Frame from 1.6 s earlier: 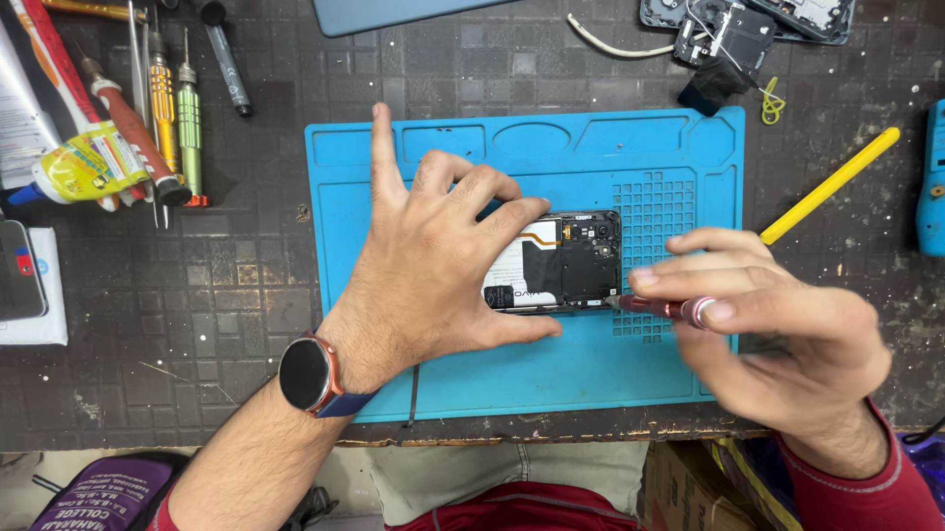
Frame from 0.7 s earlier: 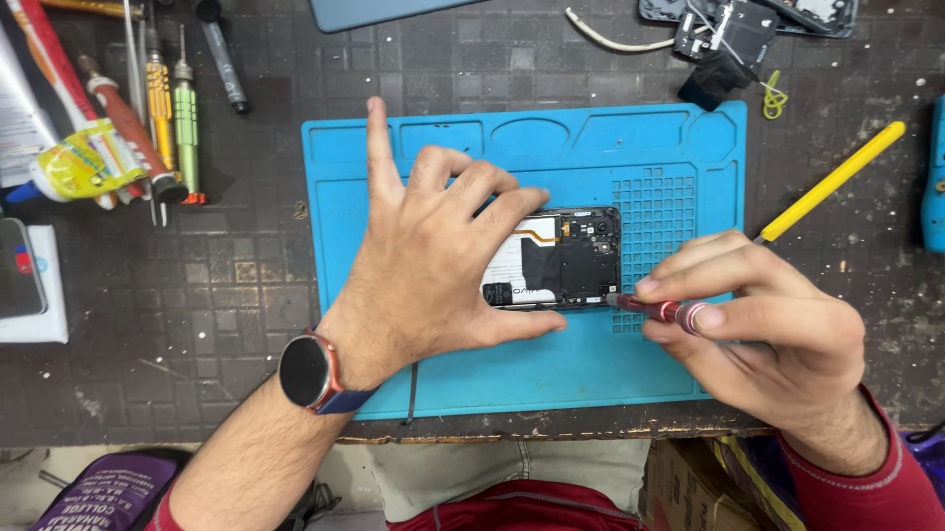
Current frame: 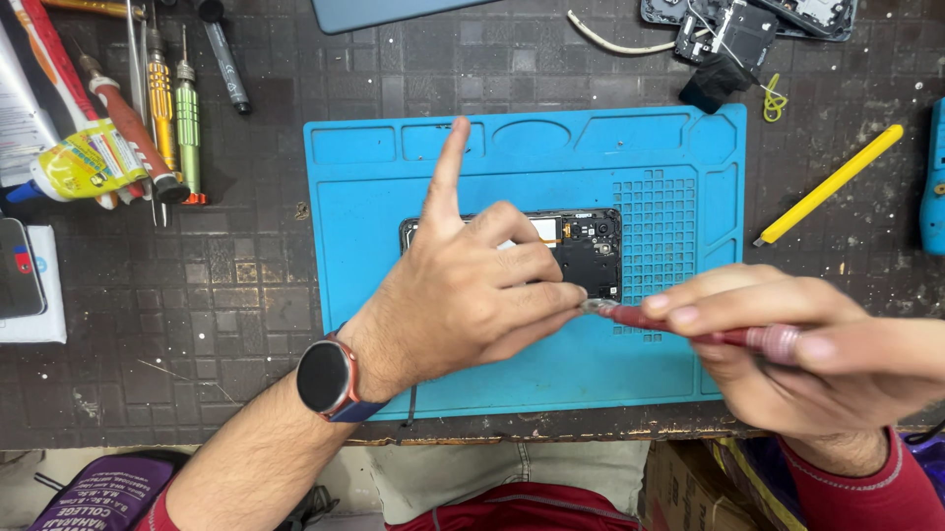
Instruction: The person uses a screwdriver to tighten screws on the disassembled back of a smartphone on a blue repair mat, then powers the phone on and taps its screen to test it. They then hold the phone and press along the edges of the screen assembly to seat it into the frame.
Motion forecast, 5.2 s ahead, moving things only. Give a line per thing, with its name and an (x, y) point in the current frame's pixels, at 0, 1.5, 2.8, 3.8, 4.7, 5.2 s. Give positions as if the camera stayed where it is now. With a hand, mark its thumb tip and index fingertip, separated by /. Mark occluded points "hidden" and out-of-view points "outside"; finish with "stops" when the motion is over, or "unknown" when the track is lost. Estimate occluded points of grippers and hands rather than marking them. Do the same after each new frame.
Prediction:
red precision screwdriver: (691, 326) (615, 339) (619, 331) (627, 323) (629, 317) (632, 313)
left hand: (571, 309)/(565, 305) (467, 167)/(465, 136) (528, 243)/(538, 215) (534, 247)/(539, 226) (537, 257)/(545, 234) (544, 276)/(560, 249)
right hand: (689, 325)/(697, 309) (609, 362)/(646, 366) (614, 368)/(656, 355) (614, 353)/(670, 331) (642, 329)/(683, 316) (632, 326)/(673, 308)

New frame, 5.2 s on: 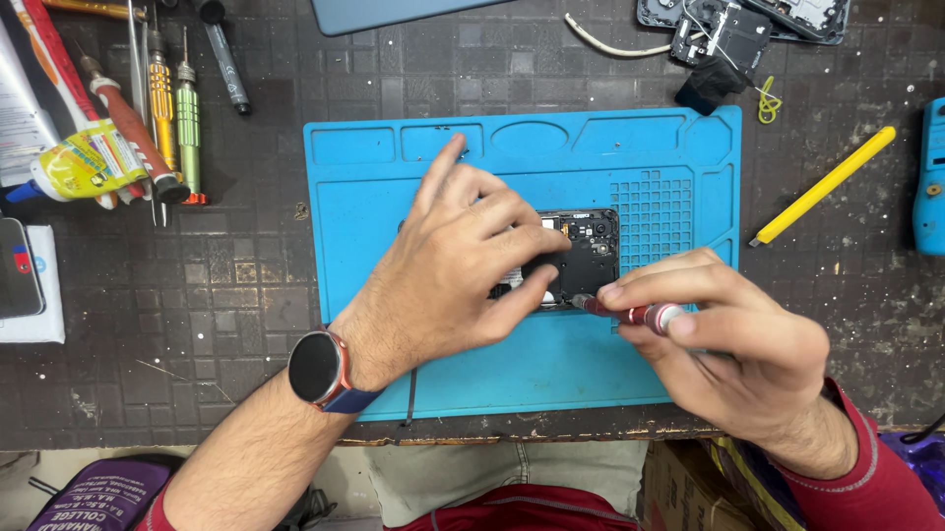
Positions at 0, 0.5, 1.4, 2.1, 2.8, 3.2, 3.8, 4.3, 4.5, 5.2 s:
red precision screwdriver: (629, 313) (646, 320) (643, 312) (710, 296) (679, 288) (671, 300) (675, 321) (671, 321) (664, 326) (664, 323)
left hand: (542, 276)/(558, 249) (558, 317)/(560, 297) (555, 320)/(557, 297) (437, 165)/(440, 158) (456, 180)/(455, 156) (477, 184)/(471, 164) (494, 205)/(492, 190) (507, 218)/(505, 204) (511, 222)/(509, 208) (517, 234)/(515, 220)
right hand: (629, 326)/(670, 307) (657, 324)/(716, 311) (652, 319)/(711, 292) (701, 289)/(802, 277) (673, 288)/(762, 261) (679, 309)/(713, 292) (659, 360)/(718, 334) (665, 333)/(712, 335) (663, 350)/(704, 337) (674, 326)/(702, 328)

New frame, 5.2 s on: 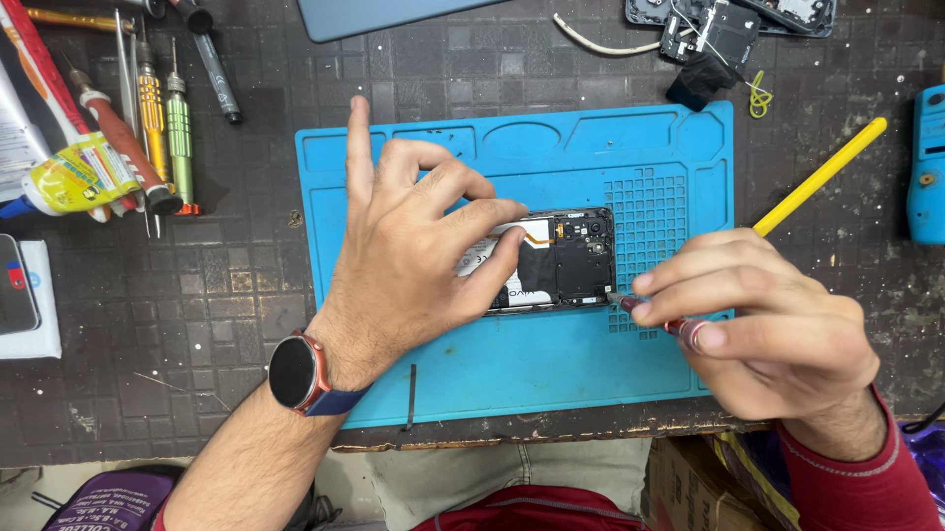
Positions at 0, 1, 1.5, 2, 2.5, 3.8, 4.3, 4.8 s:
red precision screwdriver: (661, 320) (658, 327) (668, 303) (675, 293) (694, 309) (700, 266) (710, 260) (710, 257)
left hand: (512, 235)/(510, 221) (511, 230)/(511, 224) (510, 229)/(510, 222) (510, 234)/(509, 227) (552, 301)/(551, 266) (466, 185)/(464, 166) (549, 265)/(555, 237) (536, 252)/(541, 231)
right hand: (672, 323)/(700, 324) (644, 351)/(690, 345) (682, 304)/(725, 301) (690, 291)/(760, 256) (709, 302)/(758, 283) (710, 264)/(782, 240) (720, 261)/(790, 242) (720, 255)/(791, 238)

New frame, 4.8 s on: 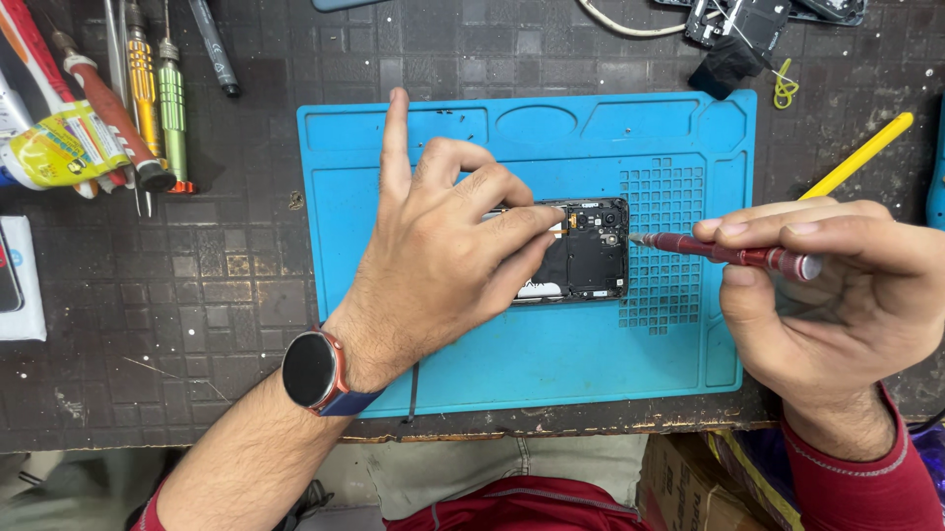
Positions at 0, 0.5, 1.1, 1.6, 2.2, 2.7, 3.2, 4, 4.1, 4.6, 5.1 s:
red precision screwdriver: (723, 252) (698, 236) (708, 234) (699, 241) (704, 230) (701, 229) (734, 215) (679, 215) (676, 221) (700, 190) (696, 188)
left hand: (544, 242)/(551, 221) (543, 244)/(547, 225) (543, 241)/(547, 224) (542, 241)/(549, 222) (543, 240)/(550, 221) (545, 242)/(552, 223) (571, 297)/(570, 232) (509, 340)/(542, 200) (508, 334)/(541, 200) (516, 325)/(544, 200) (517, 328)/(544, 199)
right hand: (735, 250)/(811, 235) (668, 241)/(770, 218) (653, 234)/(757, 197) (676, 246)/(751, 228) (703, 235)/(797, 223) (689, 235)/(800, 215) (725, 217)/(812, 210) (667, 223)/(757, 221) (660, 222)/(748, 217) (692, 189)/(783, 174) (707, 194)/(786, 175)

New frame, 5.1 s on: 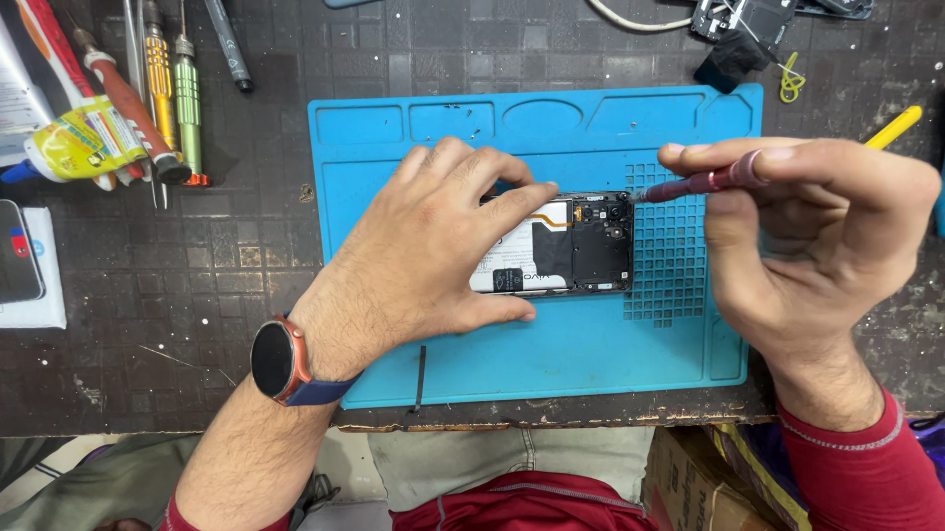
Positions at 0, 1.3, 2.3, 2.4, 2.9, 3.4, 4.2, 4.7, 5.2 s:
red precision screwdriver: (701, 181) (703, 181) (706, 180) (705, 188) (716, 170) (771, 156) (800, 197) (616, 253) (481, 244)
left hand: (522, 321)/(550, 193) (521, 318)/(550, 195) (522, 316)/(551, 196) (522, 316)/(551, 196) (525, 314)/(551, 194) (531, 315)/(557, 195) (525, 187)/(525, 192) (495, 159)/(503, 121) (428, 304)/(445, 195)
right hand: (712, 188)/(791, 168) (698, 192)/(784, 168) (714, 189)/(790, 160) (696, 204)/(788, 174) (718, 174)/(797, 153) (775, 164)/(806, 141) (783, 196)/(908, 170) (610, 255)/(690, 206) (487, 266)/(510, 213)

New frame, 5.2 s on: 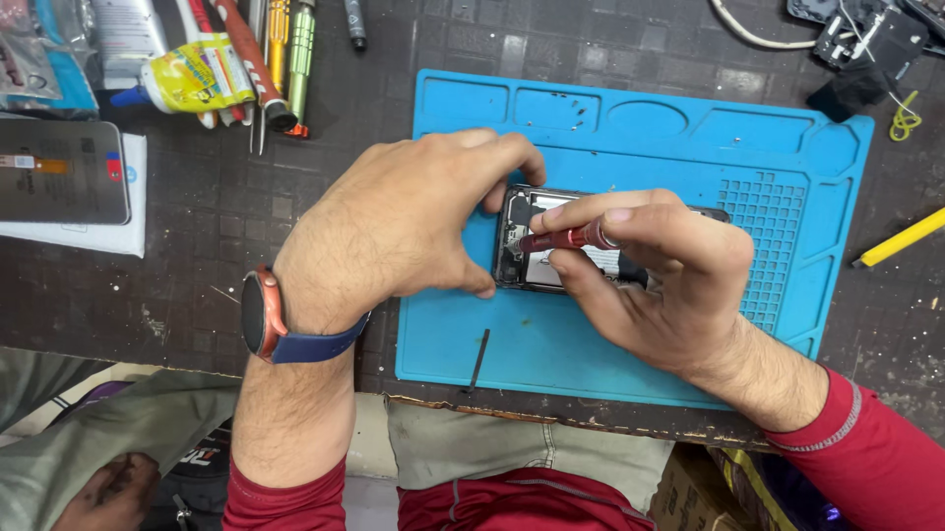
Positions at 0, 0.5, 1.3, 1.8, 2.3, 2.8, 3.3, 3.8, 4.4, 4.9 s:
red precision screwdriver: (564, 237) (556, 241) (517, 261) (537, 245) (535, 249) (532, 255) (541, 249) (572, 209) (554, 213) (528, 240)
left hand: (485, 290)/(523, 184) (484, 290)/(526, 184) (486, 291)/(535, 181) (486, 297)/(535, 184) (489, 299)/(535, 193) (490, 300)/(539, 185) (488, 298)/(534, 186) (510, 266)/(526, 194) (494, 274)/(521, 192) (496, 275)/(519, 191)
right hand: (557, 260)/(611, 209) (548, 252)/(584, 211) (516, 273)/(526, 248) (537, 262)/(550, 237) (514, 282)/(551, 239) (533, 268)/(554, 244) (528, 256)/(545, 235) (577, 222)/(642, 177) (546, 230)/(579, 191) (536, 251)/(545, 232)

